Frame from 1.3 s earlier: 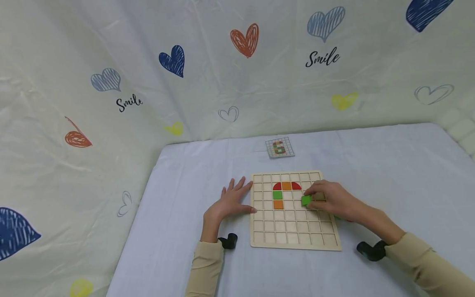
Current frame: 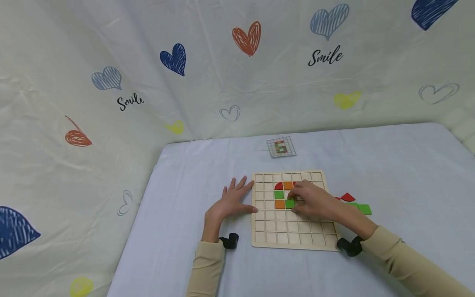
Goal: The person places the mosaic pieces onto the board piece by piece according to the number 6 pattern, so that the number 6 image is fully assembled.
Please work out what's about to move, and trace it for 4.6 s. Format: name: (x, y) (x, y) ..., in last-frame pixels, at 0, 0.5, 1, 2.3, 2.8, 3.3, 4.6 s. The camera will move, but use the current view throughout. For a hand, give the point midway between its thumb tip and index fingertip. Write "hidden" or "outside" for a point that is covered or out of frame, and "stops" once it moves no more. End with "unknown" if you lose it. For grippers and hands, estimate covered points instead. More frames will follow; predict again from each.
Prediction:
red quarter-circle mosaic tile: (338, 199) (338, 199) (338, 199) (335, 197) (334, 193) (329, 194) (306, 200)
right hand: (298, 207) (306, 204) (328, 204) (341, 202) (341, 196) (334, 198) (311, 200)

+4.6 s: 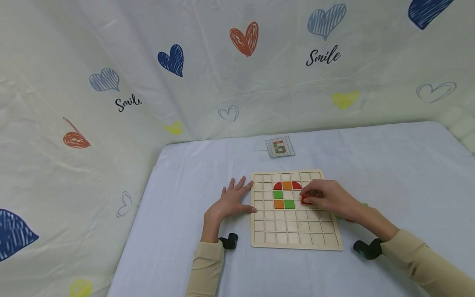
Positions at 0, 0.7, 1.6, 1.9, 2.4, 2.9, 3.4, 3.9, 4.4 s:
green square mosaic tile: (340, 213) (340, 213) (340, 213) (340, 213) (340, 213) (340, 213) (340, 212) (338, 204) (336, 204)
right hand: (310, 200) (305, 202) (311, 200) (323, 199) (343, 200) (349, 208) (345, 215) (341, 207) (342, 205)

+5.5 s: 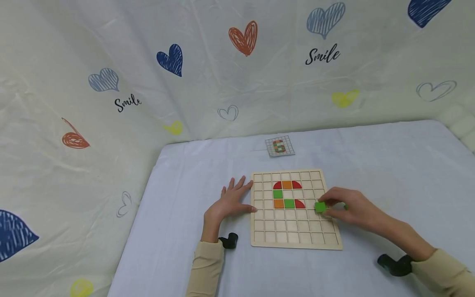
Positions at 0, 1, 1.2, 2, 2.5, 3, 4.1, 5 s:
green square mosaic tile: (320, 207) (302, 213) stops
red quarter-circle mosaic tile: hidden (347, 197) (347, 197) (347, 197) (347, 197) (346, 198) (329, 206) (303, 225)
right hand: (328, 210) (309, 217) (309, 217) (336, 208) (353, 200) (353, 201) (334, 209) (312, 226)

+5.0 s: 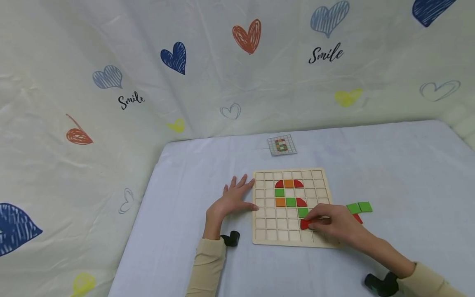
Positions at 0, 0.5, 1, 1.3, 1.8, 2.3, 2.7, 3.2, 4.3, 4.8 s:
green square mosaic tile: (354, 208) (354, 208) (354, 208) (354, 208) (354, 208) (354, 208) (353, 208) (353, 207) (346, 204) (332, 211)
right hand: (313, 225) (311, 226) (321, 221) (331, 216) (348, 211) (361, 210) (360, 211) (361, 210) (349, 207) (339, 213)

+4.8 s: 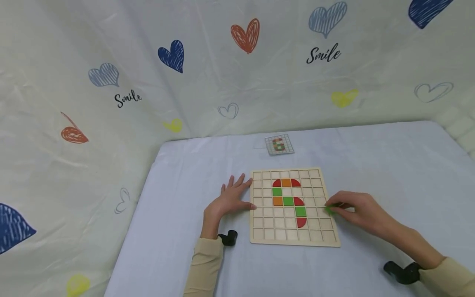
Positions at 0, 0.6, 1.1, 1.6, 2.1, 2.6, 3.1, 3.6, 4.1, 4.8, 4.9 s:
green square mosaic tile: (330, 210) (310, 213) (298, 218) (291, 221) stops
right hand: (336, 212) (317, 214) (304, 221) (296, 225) (297, 225) (308, 222) (330, 219) (354, 219) (360, 220) (352, 220) (350, 220)

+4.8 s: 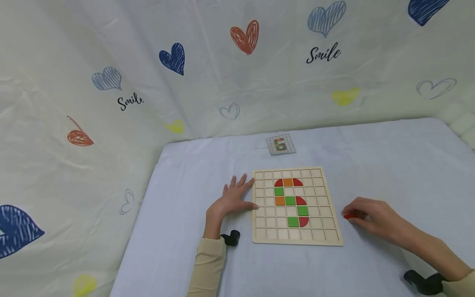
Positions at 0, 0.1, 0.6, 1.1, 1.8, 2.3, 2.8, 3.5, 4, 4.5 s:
red quarter-circle mosaic tile: (349, 215) (348, 215) (333, 210) (316, 209) (292, 214) (282, 220) stops
right hand: (354, 219) (351, 219) (336, 215) (317, 212) (294, 217) (285, 220) (285, 224) (289, 222) (314, 211) (342, 210)

